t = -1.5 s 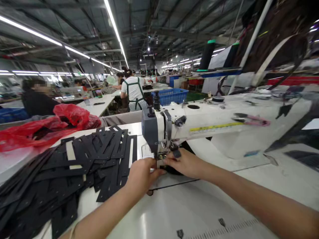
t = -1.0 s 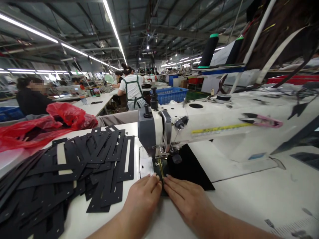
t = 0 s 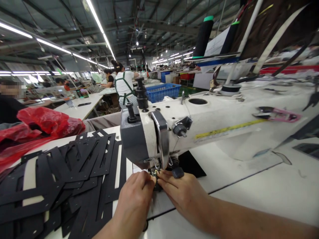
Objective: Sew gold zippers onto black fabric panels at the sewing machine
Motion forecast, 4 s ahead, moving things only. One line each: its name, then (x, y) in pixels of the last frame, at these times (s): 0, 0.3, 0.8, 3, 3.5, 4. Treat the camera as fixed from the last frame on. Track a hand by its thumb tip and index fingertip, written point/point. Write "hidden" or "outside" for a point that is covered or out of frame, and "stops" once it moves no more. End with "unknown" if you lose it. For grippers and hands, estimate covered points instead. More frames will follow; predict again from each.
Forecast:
black fabric panel with gold zipper: (184, 166) (183, 165) (183, 164) (196, 186) (199, 204) (202, 209)
left hand: (151, 184)/(156, 185) (153, 197)/(158, 187) (153, 183)/(157, 182) (152, 235)/(166, 234) (210, 235)/(218, 224) (153, 193)/(157, 183)
right hand: (164, 185)/(155, 184) (169, 189)/(159, 180) (165, 177)/(153, 177) unknown

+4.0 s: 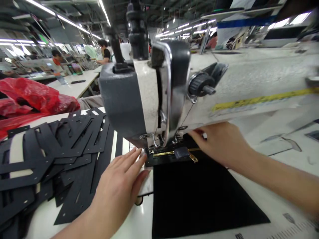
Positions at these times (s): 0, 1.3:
black fabric panel with gold zipper: (199, 189) (185, 191)
left hand: (148, 172)/(152, 162) (147, 160)/(152, 162)
right hand: (183, 140)/(187, 144) (163, 159)/(151, 156)

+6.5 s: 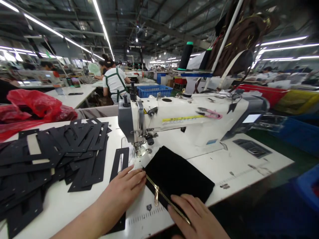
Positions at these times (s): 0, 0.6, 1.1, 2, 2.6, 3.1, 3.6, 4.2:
black fabric panel with gold zipper: (177, 179) (174, 180) (175, 179) (176, 186) (172, 173) (161, 179) (175, 177) (173, 180)
left hand: (139, 188)/(150, 186) (146, 185)/(151, 184) (152, 189)/(155, 177) (160, 200)/(156, 179) (154, 204)/(154, 185) (150, 199)/(147, 163) (157, 203)/(150, 158) (159, 206)/(151, 159)
right hand: (180, 226)/(174, 211) (177, 202)/(168, 204) (169, 193)/(160, 194) (160, 181)/(152, 165) (158, 178)/(150, 162) (163, 158)/(160, 150) (172, 148)/(175, 148) (175, 147)/(175, 140)

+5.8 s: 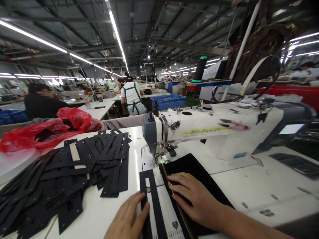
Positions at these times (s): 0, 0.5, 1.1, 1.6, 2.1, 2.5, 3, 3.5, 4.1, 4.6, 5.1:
black fabric panel with gold zipper: (194, 186) (194, 186) (192, 185) (191, 180) (193, 181) (194, 184) (190, 181) (189, 173) (186, 167) stops
black slotted zipper frame strip: hidden (168, 195) (170, 188) (171, 183) (171, 184) (169, 189) (167, 189) (166, 182) (164, 175) stops
right hand: (178, 192)/(168, 186) (173, 192)/(163, 176) (174, 184)/(164, 170) (169, 185)/(162, 170) (170, 182)/(164, 169) (176, 190)/(163, 173) (177, 192)/(163, 174) (175, 186)/(161, 169) (174, 179)/(160, 165) stops

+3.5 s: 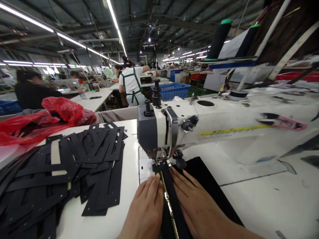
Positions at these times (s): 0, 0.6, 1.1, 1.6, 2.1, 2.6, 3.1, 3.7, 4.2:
black fabric panel with gold zipper: (199, 186) (195, 177) (196, 177) (195, 178) (195, 179) (199, 197) (202, 198) (198, 184) (196, 180)
black slotted zipper frame strip: (168, 200) (167, 191) (167, 190) (167, 192) (168, 194) (169, 204) (170, 201) (168, 191) (166, 185)
left hand: (158, 202)/(165, 184) (155, 190)/(164, 177) (155, 189)/(164, 178) (154, 190)/(163, 177) (155, 183)/(165, 173) (153, 187)/(164, 180) (155, 192)/(164, 186) (154, 182)/(163, 175) (152, 182)/(162, 173)
right hand: (181, 201)/(161, 178) (179, 191)/(160, 172) (177, 193)/(160, 173) (177, 193)/(160, 174) (173, 186)/(159, 170) outside/(165, 221) outside/(164, 222) unknown

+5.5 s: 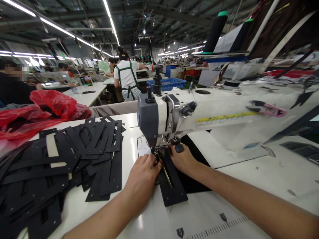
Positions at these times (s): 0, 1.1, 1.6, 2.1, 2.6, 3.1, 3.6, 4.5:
black fabric panel with gold zipper: (188, 169) (192, 166) (189, 157) (186, 152) (184, 150) (184, 149) (184, 147) (184, 146)
black slotted zipper frame strip: (167, 176) (167, 171) (164, 163) (161, 157) (160, 156) (160, 155) stops
left hand: (157, 169)/(163, 165) (162, 179)/(166, 175) (161, 171)/(163, 167) (157, 164)/(166, 161) (154, 167)/(162, 161) (155, 163)/(160, 163) (154, 161)/(158, 161) (155, 158)/(157, 161)

